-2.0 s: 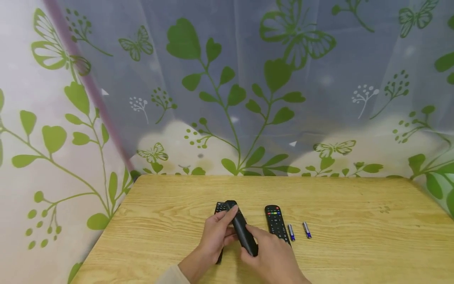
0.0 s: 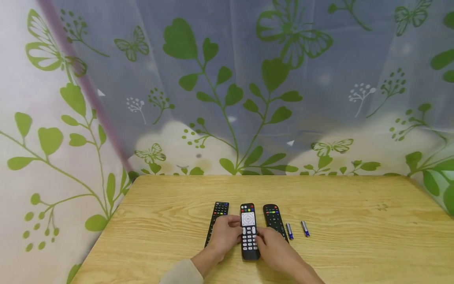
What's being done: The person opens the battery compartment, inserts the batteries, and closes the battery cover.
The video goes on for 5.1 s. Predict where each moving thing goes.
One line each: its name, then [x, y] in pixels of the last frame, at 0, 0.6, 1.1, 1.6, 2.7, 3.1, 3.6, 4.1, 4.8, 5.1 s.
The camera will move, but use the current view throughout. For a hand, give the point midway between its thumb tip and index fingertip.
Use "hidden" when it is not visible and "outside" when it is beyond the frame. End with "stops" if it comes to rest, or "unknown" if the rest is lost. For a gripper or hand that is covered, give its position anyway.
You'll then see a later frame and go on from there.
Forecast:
left hand: [242, 220] [247, 225] [244, 222] [226, 205] [211, 213] [213, 214] [213, 214] [211, 211] [212, 205] [214, 205]
right hand: [251, 230] [250, 232] [254, 227] [243, 220] [226, 223] [222, 225] [221, 222] [223, 221] [227, 216] [225, 217]

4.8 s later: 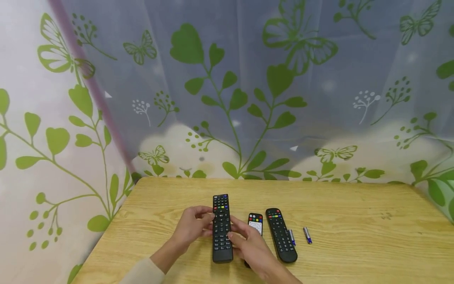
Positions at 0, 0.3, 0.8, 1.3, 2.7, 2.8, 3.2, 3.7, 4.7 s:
long rectangular black remote: [222, 228] [221, 227] [221, 229] [217, 227] [215, 228] [215, 229] [213, 226] [215, 230] [213, 234]
black battery cover: hidden hidden hidden hidden [218, 245] [218, 245] [217, 245] [217, 249] [229, 235]
right hand: [229, 220] [227, 220] [222, 221] [220, 230] [214, 237] [214, 238] [212, 238] [213, 240] [225, 225]

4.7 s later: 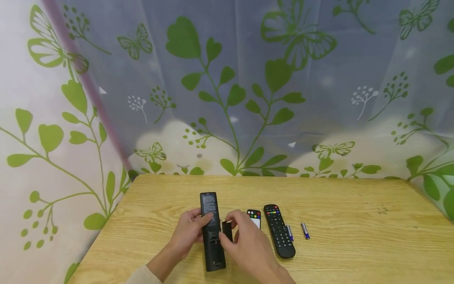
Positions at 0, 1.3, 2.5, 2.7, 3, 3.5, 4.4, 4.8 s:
black battery cover: [227, 232] hidden hidden [353, 236] stops
blue and silver battery: [305, 230] [305, 230] [305, 230] [305, 230] [304, 229] [303, 228] [228, 243] [216, 253]
left hand: [214, 208] [209, 207] [208, 207] [207, 208] [207, 209] [204, 208] [208, 207] [209, 206]

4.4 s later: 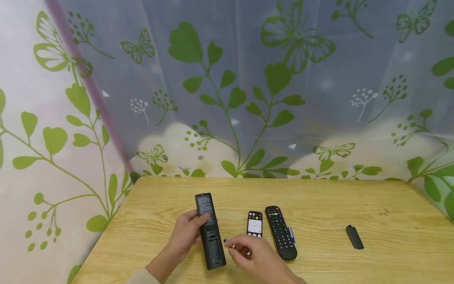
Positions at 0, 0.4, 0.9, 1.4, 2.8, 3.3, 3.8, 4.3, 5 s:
blue and silver battery: [230, 244] [218, 254] [216, 253] [216, 250] [219, 247] [218, 248] [217, 248] [216, 249] [217, 252]
right hand: [228, 243] [214, 253] [213, 254] [220, 246] [219, 249] [221, 248] [274, 211] [290, 228] [292, 231]

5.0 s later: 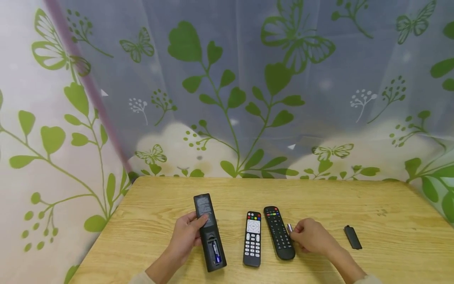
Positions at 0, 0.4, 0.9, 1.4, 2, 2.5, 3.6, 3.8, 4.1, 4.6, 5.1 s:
blue and silver battery: [216, 252] [217, 252] [218, 253] [220, 259] [223, 261] [223, 259] [223, 260] [223, 261] [223, 262] [221, 262] [218, 262]
blue and silver battery: [290, 229] [288, 215] [245, 230] [219, 252] [219, 257] [219, 256] [218, 256] [218, 257] [218, 258] [217, 259] [214, 260]
right hand: [290, 231] [285, 217] [247, 220] [221, 239] [214, 237] [220, 232] [211, 244] [211, 246] [210, 247] [209, 249] [208, 244]

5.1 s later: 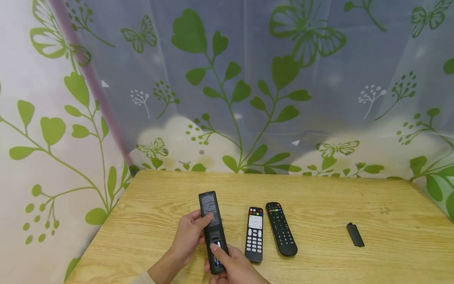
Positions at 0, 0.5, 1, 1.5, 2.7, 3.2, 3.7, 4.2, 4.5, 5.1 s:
black battery cover: [355, 235] [355, 235] [355, 235] [353, 234] [253, 225] [217, 247] [215, 250] [216, 252] stops
blue and silver battery: [220, 257] [219, 244] [217, 243] [217, 246] [218, 250] hidden hidden hidden hidden hidden
blue and silver battery: [216, 256] [214, 245] [212, 245] [212, 248] [214, 251] hidden hidden hidden hidden hidden
right hand: [210, 239] [237, 238] [330, 211] [339, 222] [245, 218] [213, 231] [211, 233] stops

